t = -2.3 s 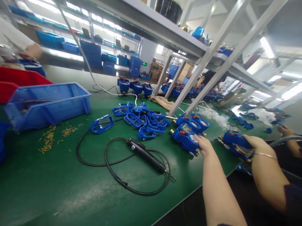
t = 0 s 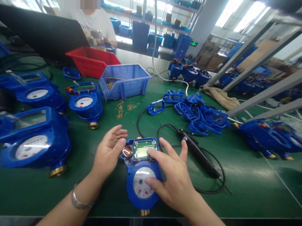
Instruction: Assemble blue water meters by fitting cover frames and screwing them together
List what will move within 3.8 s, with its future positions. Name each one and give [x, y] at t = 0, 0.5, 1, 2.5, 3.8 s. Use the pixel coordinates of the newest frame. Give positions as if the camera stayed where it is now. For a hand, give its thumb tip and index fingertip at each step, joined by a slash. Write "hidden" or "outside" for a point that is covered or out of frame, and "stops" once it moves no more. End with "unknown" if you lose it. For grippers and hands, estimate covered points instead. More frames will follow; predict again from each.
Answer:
blue cover frame: [156, 107] [157, 107] [165, 104] [186, 184] [190, 171]
left hand: [125, 137]/[124, 130] [114, 134]/[112, 134] [110, 135]/[105, 133] [187, 168]/[185, 170] outside/[230, 202]
right hand: [145, 181]/[145, 153] [162, 101]/[163, 95] [172, 102]/[170, 99] [222, 180]/[211, 174] [240, 182]/[225, 169]

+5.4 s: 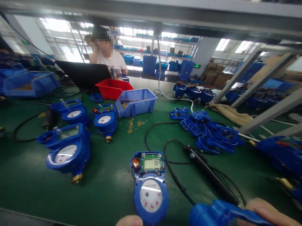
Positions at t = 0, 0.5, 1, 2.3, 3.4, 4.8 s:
blue water meter: [150, 186] [149, 175] hidden [151, 176] [151, 167] [151, 167]
blue cover frame: hidden [215, 181] [198, 172] [192, 181] [180, 219] hidden
left hand: [162, 219]/[170, 214] [142, 177]/[143, 167] unknown

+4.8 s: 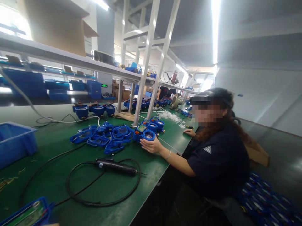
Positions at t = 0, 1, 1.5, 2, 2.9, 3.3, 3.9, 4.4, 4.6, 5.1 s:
blue water meter: [28, 217] [28, 217] [28, 217] [28, 217] [28, 217] outside outside outside outside outside
blue cover frame: hidden outside outside outside [26, 225] outside outside outside outside outside
right hand: [154, 128]/[142, 139] outside [36, 215]/outside outside outside/[16, 196] outside outside outside outside outside

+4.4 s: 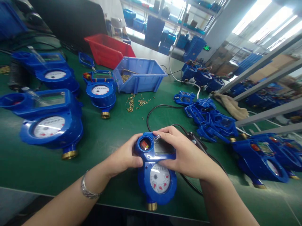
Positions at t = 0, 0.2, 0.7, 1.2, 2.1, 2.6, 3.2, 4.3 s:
blue water meter: [157, 169] [157, 170] [156, 170] [155, 169] [154, 170] [154, 170] [158, 150] [156, 145]
blue cover frame: [155, 147] [155, 148] [155, 148] [157, 147] [154, 147] [154, 147] [161, 180] [158, 170]
left hand: [145, 163]/[150, 136] [152, 169]/[151, 135] [152, 169]/[150, 138] [157, 153]/[149, 137] [155, 153]/[150, 137] unknown
right hand: [160, 159]/[150, 133] [160, 160]/[151, 133] [160, 162]/[154, 132] [156, 161]/[159, 129] [165, 129]/[160, 137] [165, 130]/[158, 138] [173, 167]/[171, 136] [165, 166]/[170, 147]

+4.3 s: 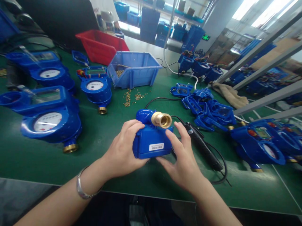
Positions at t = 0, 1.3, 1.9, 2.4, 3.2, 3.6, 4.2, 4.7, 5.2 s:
blue water meter: [152, 134] [150, 132] [150, 132] [151, 133] [147, 135] [147, 140] [145, 146] [143, 146] [142, 146]
blue cover frame: [153, 155] [152, 150] [151, 151] [150, 153] [148, 155] [146, 163] [138, 173] stops
left hand: [146, 151]/[147, 126] [147, 148]/[142, 122] [148, 147]/[143, 122] [148, 148]/[143, 124] [145, 150]/[141, 127] [133, 143]/[127, 127] [141, 145]/[145, 147] [142, 148]/[148, 145] [142, 145]/[149, 143]
right hand: [161, 152]/[163, 133] [164, 146]/[164, 145] [161, 147]/[162, 146] [160, 148]/[159, 148] [155, 147]/[153, 124] [160, 154]/[157, 136] [172, 160]/[161, 156] [149, 154]/[147, 152] [150, 149]/[147, 146]

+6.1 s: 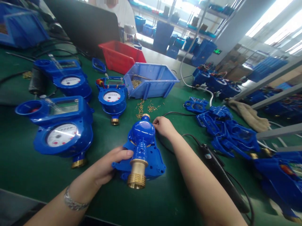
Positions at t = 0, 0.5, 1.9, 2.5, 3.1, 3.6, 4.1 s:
small brass screw: hidden hidden hidden [157, 113] [161, 155] [165, 162] [160, 167]
left hand: [135, 152]/[138, 155] [136, 152]/[140, 151] [136, 148]/[143, 147] [136, 149]/[139, 152] [136, 150]/[141, 152] stops
right hand: [151, 122]/[153, 122] [155, 139]/[157, 139] [148, 107]/[150, 105] [152, 107]/[152, 106] [163, 156]/[159, 156] [167, 160]/[161, 163] [166, 171]/[157, 172]

